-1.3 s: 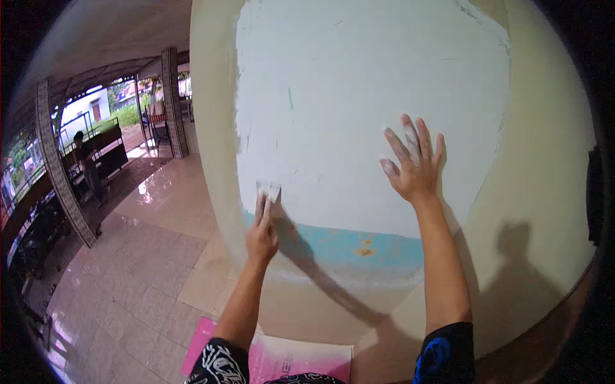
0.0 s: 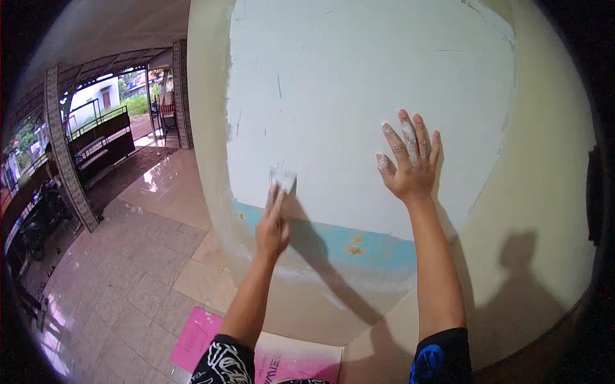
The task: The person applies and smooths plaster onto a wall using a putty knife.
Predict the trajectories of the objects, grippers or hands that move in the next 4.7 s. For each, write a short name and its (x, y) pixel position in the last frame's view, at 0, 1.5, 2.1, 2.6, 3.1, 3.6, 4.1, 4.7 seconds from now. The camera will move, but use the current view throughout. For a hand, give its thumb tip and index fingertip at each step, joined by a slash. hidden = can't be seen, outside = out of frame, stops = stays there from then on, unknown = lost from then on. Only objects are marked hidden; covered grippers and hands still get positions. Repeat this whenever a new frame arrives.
metal putty knife: (282, 183) (286, 210) (278, 187) (276, 175) (267, 169) (259, 159) (253, 169) (247, 204)
left hand: (276, 217)/(281, 190) (280, 231)/(286, 212) (275, 213)/(277, 192) (269, 212)/(273, 186) (263, 207)/(266, 182) (254, 202)/(258, 175) (247, 207)/(249, 182) (248, 224)/(247, 203)
right hand: (379, 153)/(382, 126) (375, 152)/(379, 128) (379, 153)/(384, 129) (365, 152)/(370, 125) (365, 147)/(373, 119) (366, 146)/(374, 120) (361, 151)/(373, 126) (352, 152)/(364, 125)

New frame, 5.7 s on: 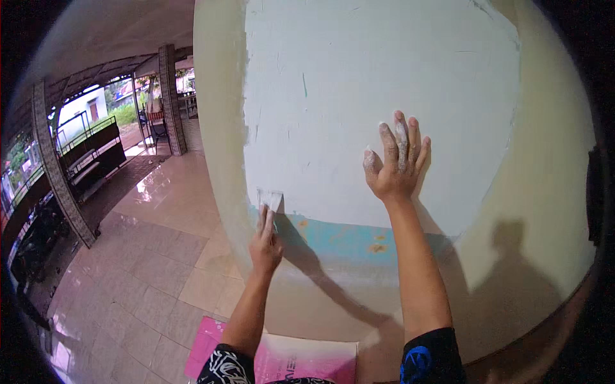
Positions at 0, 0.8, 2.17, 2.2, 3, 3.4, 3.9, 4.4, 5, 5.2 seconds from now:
metal putty knife: (269, 203) (279, 186) (303, 178) (303, 189) (321, 162) (328, 162) (333, 158) (319, 158) (300, 180) (298, 164)
left hand: (271, 227)/(272, 202) (278, 218)/(282, 193) (303, 204)/(307, 180) (303, 217)/(305, 194) (317, 196)/(322, 173) (319, 202)/(326, 175) (324, 199)/(332, 173) (312, 199)/(317, 172) (297, 211)/(301, 186) (290, 198)/(294, 169)
right hand: (374, 150)/(385, 125) (373, 148)/(384, 125) (396, 154)/(397, 130) (394, 153)/(396, 130) (395, 152)/(396, 130) (393, 153)/(394, 131) (398, 150)/(400, 129) (399, 150)/(401, 129) (403, 151)/(405, 128) (373, 153)/(370, 125)

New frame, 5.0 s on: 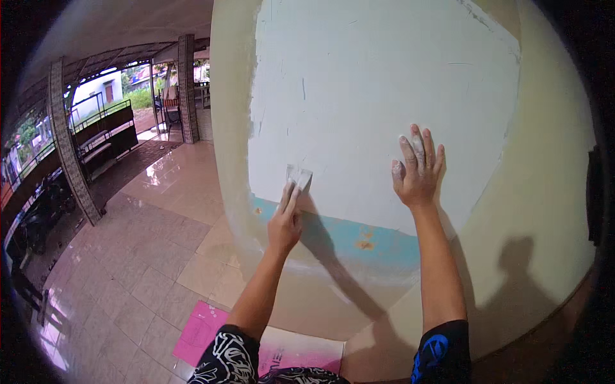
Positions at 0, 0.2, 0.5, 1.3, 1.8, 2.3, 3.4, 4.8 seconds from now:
metal putty knife: (298, 180) (296, 164) (291, 192) (268, 153) (267, 162) (271, 176) (268, 197) (279, 184)
left hand: (293, 209)/(298, 185) (287, 196)/(292, 170) (284, 217)/(290, 193) (266, 189)/(269, 164) (266, 197)/(268, 173) (266, 207)/(269, 183) (265, 218)/(268, 196) (280, 212)/(282, 186)
right hand: (397, 161)/(400, 138) (367, 160)/(366, 134) (358, 152)/(358, 127) unknown

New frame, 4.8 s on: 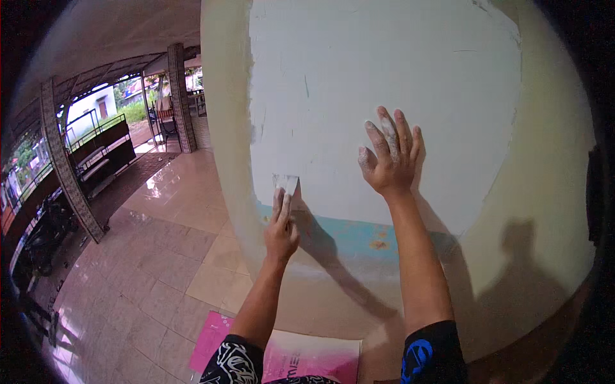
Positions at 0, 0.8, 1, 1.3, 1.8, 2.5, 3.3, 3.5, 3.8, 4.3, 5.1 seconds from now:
metal putty knife: (284, 187) (298, 203) (301, 170) (299, 203) (311, 199) (322, 151) (318, 193) (318, 150) (316, 197) (306, 178) (292, 203)
left hand: (287, 216)/(288, 190) (299, 224)/(301, 202) (301, 203)/(304, 178) (298, 227)/(301, 203) (309, 221)/(312, 197) (317, 193)/(322, 165) (315, 220)/(321, 197) (313, 191)/(321, 163) (313, 222)/(318, 199) (302, 209)/(307, 184) (290, 226)/(294, 203)
right hand: (365, 149)/(368, 126) (375, 168)/(370, 147) (376, 166)/(373, 147) (374, 165)/(372, 144) (375, 164)/(372, 147) (375, 164)/(373, 148) (375, 164)/(373, 147) (376, 165)/(375, 148) (375, 163)/(373, 146) (376, 164)/(375, 147) (349, 148)/(349, 119)

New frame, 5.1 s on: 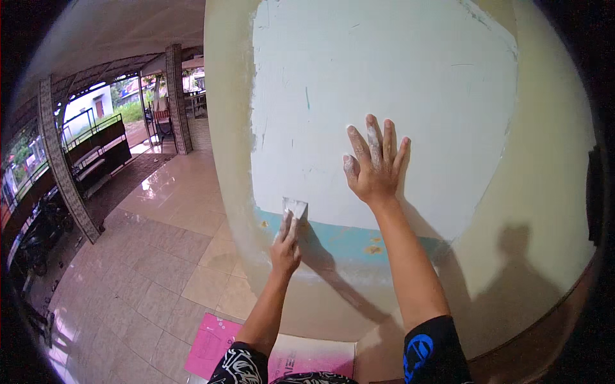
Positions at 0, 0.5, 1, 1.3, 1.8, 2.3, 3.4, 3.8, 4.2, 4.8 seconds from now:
metal putty knife: (294, 209) (284, 199) (277, 186) (272, 192) (267, 206) (268, 198) (272, 124) (285, 171) (297, 175) (318, 150)
left hand: (292, 232)/(297, 210) (280, 223)/(286, 200) (275, 212)/(278, 190) (272, 217)/(275, 195) (268, 229)/(270, 209) (268, 219)/(269, 199) (268, 164)/(273, 134) (283, 201)/(288, 174) (294, 202)/(300, 177) (312, 185)/(319, 158)
right hand: (352, 157)/(353, 129) (359, 156)/(362, 129) (363, 154)/(366, 129) (365, 155)/(367, 131) unknown

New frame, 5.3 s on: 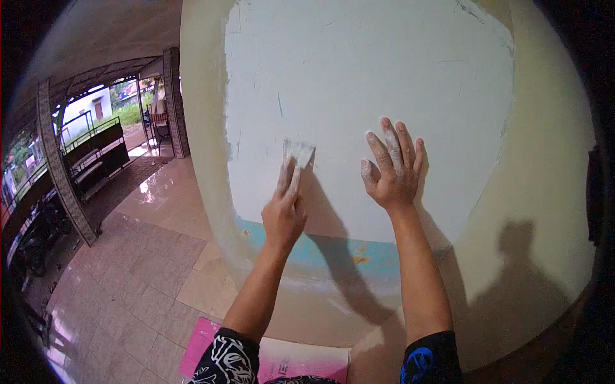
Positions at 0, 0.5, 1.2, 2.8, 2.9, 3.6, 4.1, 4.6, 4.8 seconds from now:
metal putty knife: (298, 156) (303, 155) (305, 142) (318, 174) (337, 179) (445, 162) (466, 148) (468, 150) (458, 182)
left hand: (291, 192)/(298, 163) (296, 189)/(304, 162) (302, 186)/(310, 155) (330, 196)/(311, 175) (347, 203)/(333, 182) (348, 188)/(358, 120) (347, 191)/(365, 119) (363, 184)/(362, 117) (365, 188)/(364, 116)
right hand: (365, 159)/(367, 134) (388, 176)/(390, 150) (387, 170)/(390, 148) (367, 191)/(372, 178) (355, 210)/(361, 197) (434, 195)/(448, 164) (456, 183)/(464, 161) (457, 188)/(468, 165) (450, 206)/(460, 184)

